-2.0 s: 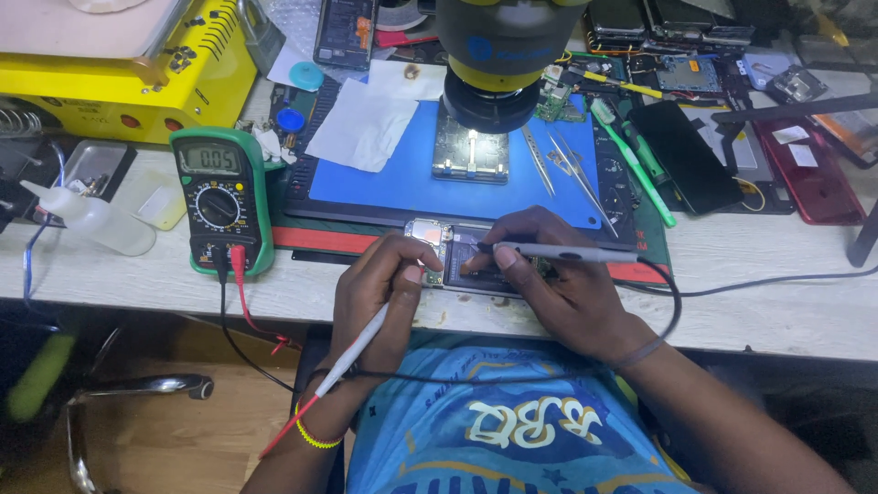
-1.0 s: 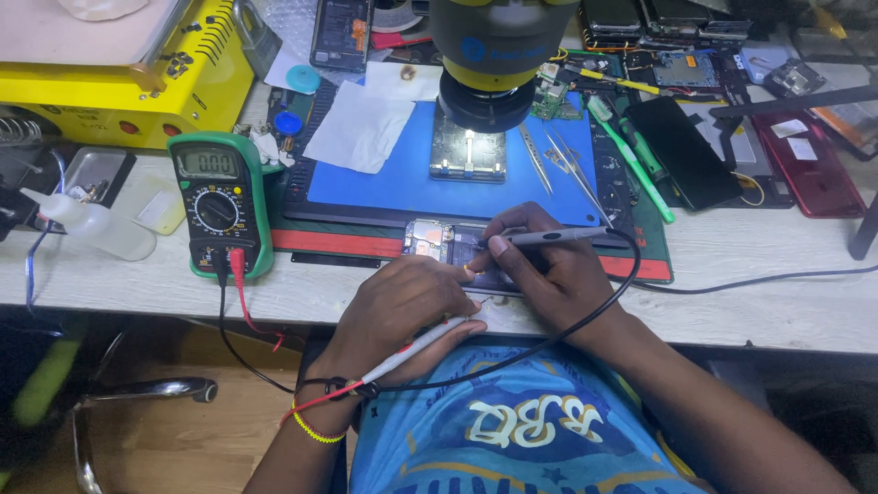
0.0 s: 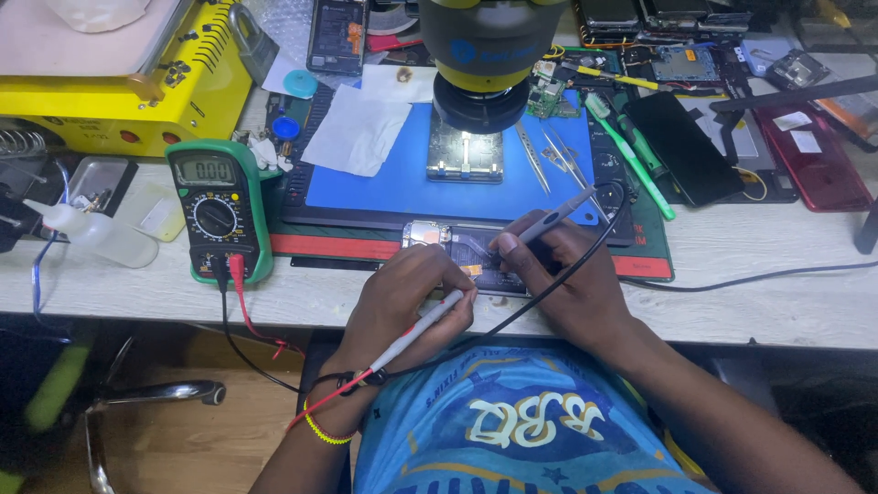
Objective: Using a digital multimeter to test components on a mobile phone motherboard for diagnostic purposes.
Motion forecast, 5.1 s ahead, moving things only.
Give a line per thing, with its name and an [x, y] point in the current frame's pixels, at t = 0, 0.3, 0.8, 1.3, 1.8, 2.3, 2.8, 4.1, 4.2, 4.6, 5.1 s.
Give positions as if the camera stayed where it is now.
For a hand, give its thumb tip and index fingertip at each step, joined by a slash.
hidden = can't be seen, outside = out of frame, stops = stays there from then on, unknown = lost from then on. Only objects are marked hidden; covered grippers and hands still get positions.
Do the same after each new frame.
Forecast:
grey multimeter probe with red lead: [417, 329] [420, 331] [421, 331] [421, 331] [422, 332] [422, 333] [423, 333] [412, 333] [392, 324] [349, 302] [377, 306]
grey multimeter probe with black lead: [547, 221] [547, 222] [548, 223] [547, 222] [547, 222] [547, 223] [548, 223] [555, 231] [554, 239] [539, 277] [517, 303]
left hand: [470, 295]/[472, 286] [470, 286]/[472, 281] [477, 294]/[476, 282] [470, 283]/[471, 293] [473, 283]/[472, 293] [472, 284]/[475, 291] [472, 280]/[473, 292] [468, 291]/[467, 279] [443, 274]/[441, 258] [386, 240]/[371, 239] [419, 260]/[392, 242]
right hand: [503, 240]/[493, 252] [501, 237]/[492, 249] [504, 238]/[492, 253] [502, 238]/[491, 251] [504, 239]/[493, 251] [500, 239]/[489, 251] [500, 238]/[489, 247] [512, 233]/[493, 236] [508, 234]/[490, 229] [494, 252]/[468, 240] [475, 280]/[449, 268]

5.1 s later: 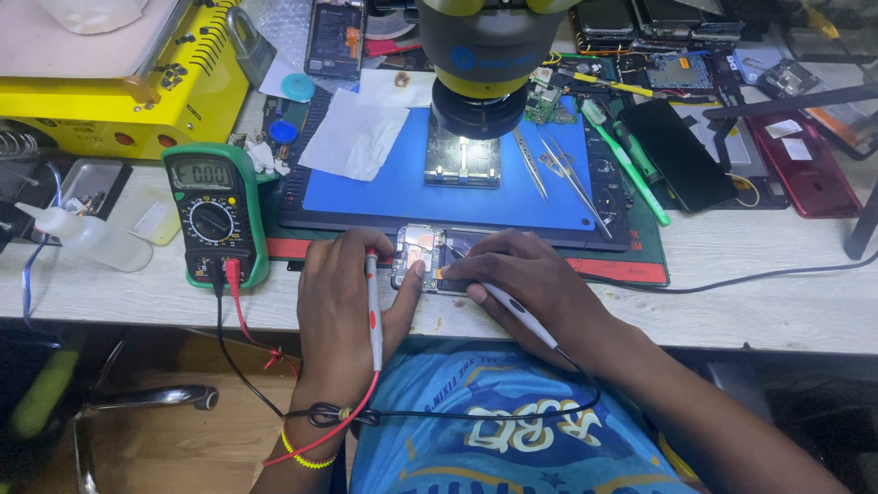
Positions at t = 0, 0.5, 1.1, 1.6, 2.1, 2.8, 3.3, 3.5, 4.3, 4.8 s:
grey multimeter probe with red lead: [375, 310] [383, 310] [396, 310] [385, 311] [390, 314] [389, 311] [386, 294] [382, 296] [381, 305] [374, 304]
grey multimeter probe with black lead: [514, 307] [512, 307] [511, 306] [528, 292] [522, 310] [518, 308] [519, 304] [513, 310] [498, 304] [507, 301]
left hand: [417, 264]/[390, 246] [430, 268]/[394, 245] [435, 267]/[406, 254] [421, 249]/[403, 248] [419, 264]/[410, 256] [430, 269]/[413, 253] [435, 265]/[415, 243] [435, 265]/[411, 248] [428, 257]/[394, 250] [419, 252]/[384, 249]
right hand: [472, 284]/[446, 272] [472, 286]/[443, 274] [475, 283]/[442, 271] [485, 268]/[454, 258] [476, 285]/[446, 272] [478, 288]/[445, 277] [478, 285]/[445, 272] [474, 290]/[442, 273] [469, 305]/[447, 274] [473, 297]/[455, 269]

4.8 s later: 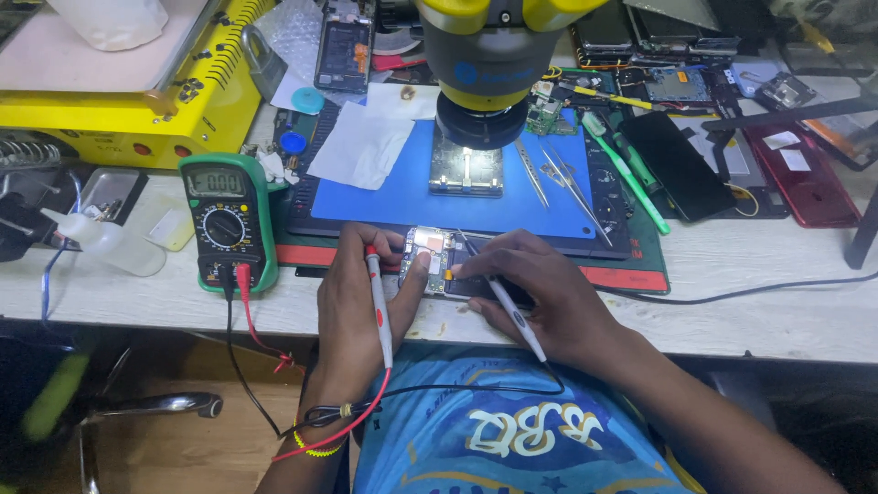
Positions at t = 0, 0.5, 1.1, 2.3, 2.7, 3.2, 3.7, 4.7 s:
grey multimeter probe with red lead: [379, 307] [392, 321] [415, 346] [397, 347] [403, 361] stops
grey multimeter probe with black lead: [509, 305] [533, 299] [545, 302] [568, 273] [551, 271] [553, 274] [553, 277] [532, 268]
opened mobile phone: [468, 270] [481, 270] [487, 274] stops
green phone motherboard: [429, 261] [448, 250] [455, 254] [453, 252] [453, 258] stops
left hand: [423, 257]/[390, 253] [444, 272]/[411, 262] [471, 284]/[425, 277] [458, 279]/[421, 285] [469, 291]/[420, 296] [465, 292]/[422, 300] [454, 292]/[414, 303] [465, 286]/[423, 302]
right hand: [476, 301]/[458, 273] [483, 279]/[472, 257] [480, 279]/[478, 259] [507, 258]/[526, 214] [483, 285]/[504, 214] [481, 293]/[504, 223] [483, 293]/[504, 229] [478, 274]/[484, 245]

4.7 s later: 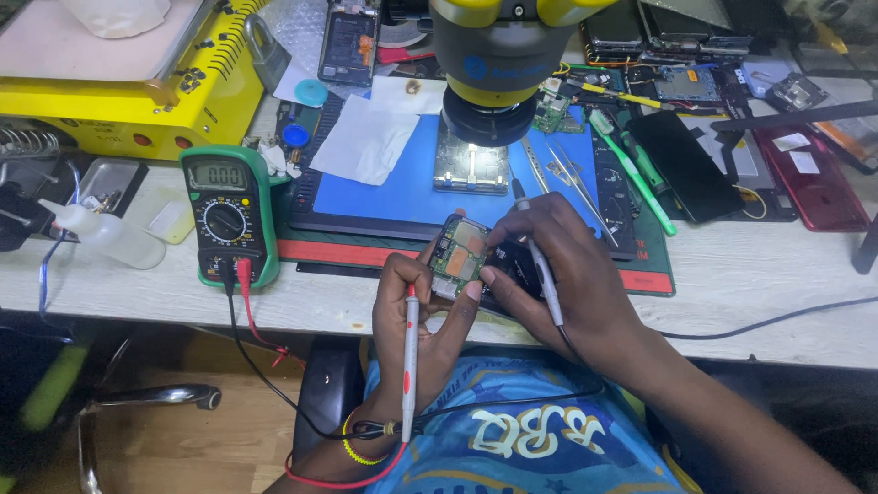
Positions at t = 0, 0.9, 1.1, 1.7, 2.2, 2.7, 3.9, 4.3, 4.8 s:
grey multimeter probe with red lead: [410, 364] [410, 365] [408, 364] [406, 358] [407, 359] [410, 357] [413, 345] [430, 341] [428, 349]
grey multimeter probe with black lead: [542, 266] [541, 256] [545, 249] [520, 254] [511, 245] [531, 236] [611, 240] [587, 233] [555, 257]
opened mobile phone: [498, 273] [500, 274] [499, 273] [500, 269] [497, 269] [497, 269] [492, 269] [488, 273] [480, 288]
green phone motherboard: [461, 257] [463, 258] [461, 257] [463, 255] [461, 255] [475, 256] [523, 272] [522, 260] [503, 271]
left hand: [473, 283]/[430, 299] [472, 286]/[431, 300] [472, 286]/[432, 298] [468, 292]/[432, 292] [467, 293]/[432, 292] [470, 299]/[432, 292] [460, 281]/[426, 281] [476, 296]/[439, 280] [489, 316]/[417, 294]
right hand: [487, 271]/[493, 242] [485, 262]/[499, 240] [489, 260]/[503, 229] [460, 285]/[467, 228] [450, 275]/[464, 223] [456, 270]/[485, 221] [543, 257]/[560, 241] [538, 250]/[541, 223] [516, 263]/[522, 247]

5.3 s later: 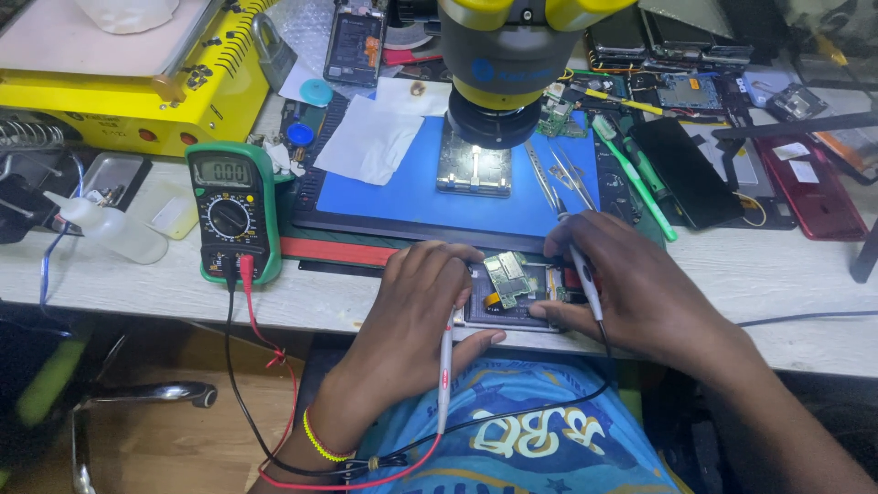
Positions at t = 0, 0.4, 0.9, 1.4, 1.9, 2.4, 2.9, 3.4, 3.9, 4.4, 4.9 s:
grey multimeter probe with red lead: [446, 369] [445, 373] [461, 345] [479, 354] [473, 361] [385, 315] [429, 274] [435, 227] [437, 235] [436, 249] [436, 259]
grey multimeter probe with black lead: [583, 273] [592, 295] [578, 232] [570, 246] [565, 284] [563, 290] [567, 292] [572, 293] [570, 293] [570, 294] [585, 294]
opened mobile phone: [494, 294] [503, 308] [498, 269] [499, 270] [502, 273] [500, 273] [508, 276] [511, 281] stops
green phone motherboard: [509, 277] [509, 277] [509, 277] [509, 277] [504, 245] [504, 247] [511, 249] [513, 255] [512, 257] [515, 256] [522, 255]
left hand: [503, 334]/[464, 299] [505, 348]/[461, 312] [505, 299]/[457, 278] [519, 294]/[469, 290] [517, 301]/[472, 293] [433, 263]/[431, 245] [484, 249]/[487, 225] [492, 228]/[496, 234] [493, 234]/[494, 237] [496, 244]/[509, 237] [492, 246]/[508, 236]
right hand: [532, 314]/[553, 263] [546, 349]/[564, 292] [544, 286]/[545, 230] [550, 250]/[545, 232] [521, 268]/[526, 271] [525, 271]/[520, 274] [527, 274]/[521, 279] [531, 276]/[529, 282] [530, 277]/[527, 282] [531, 278]/[527, 281] [542, 261]/[530, 250]

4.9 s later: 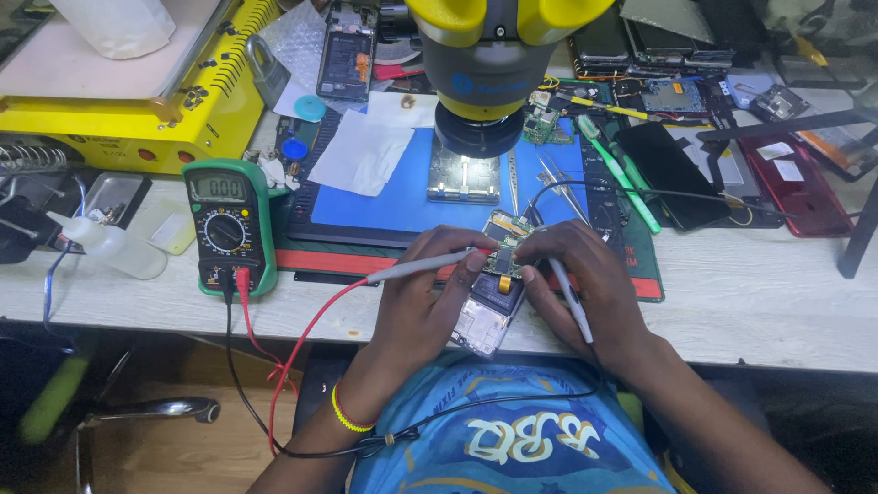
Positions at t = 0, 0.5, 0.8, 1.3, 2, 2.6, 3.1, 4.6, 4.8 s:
grey multimeter probe with red lead: [424, 265] [472, 358] [439, 355] [520, 375] [652, 232] [562, 258] [563, 262] [572, 289] [573, 289]
grey multimeter probe with black lead: [571, 295] [531, 336] [506, 325] [448, 300] [378, 271] [425, 247] stops
opened mobile phone: [495, 285] [498, 265] [498, 265] [498, 265] [498, 265] [489, 288] stops
left hand: [477, 251]/[494, 241] [514, 332]/[547, 280] [498, 332]/[537, 300] [535, 378]/[523, 363] [343, 227]/[403, 191] [462, 246]/[468, 237] [467, 247]/[478, 242] [468, 247]/[466, 244] [468, 245]/[466, 243]
right hand: [528, 265]/[516, 254] [523, 322]/[518, 307] [544, 337]/[529, 310] [528, 377]/[511, 358] [650, 219]/[611, 183] [515, 269]/[517, 244] [515, 268]/[515, 244] [514, 269]/[512, 271] [514, 268]/[512, 271]

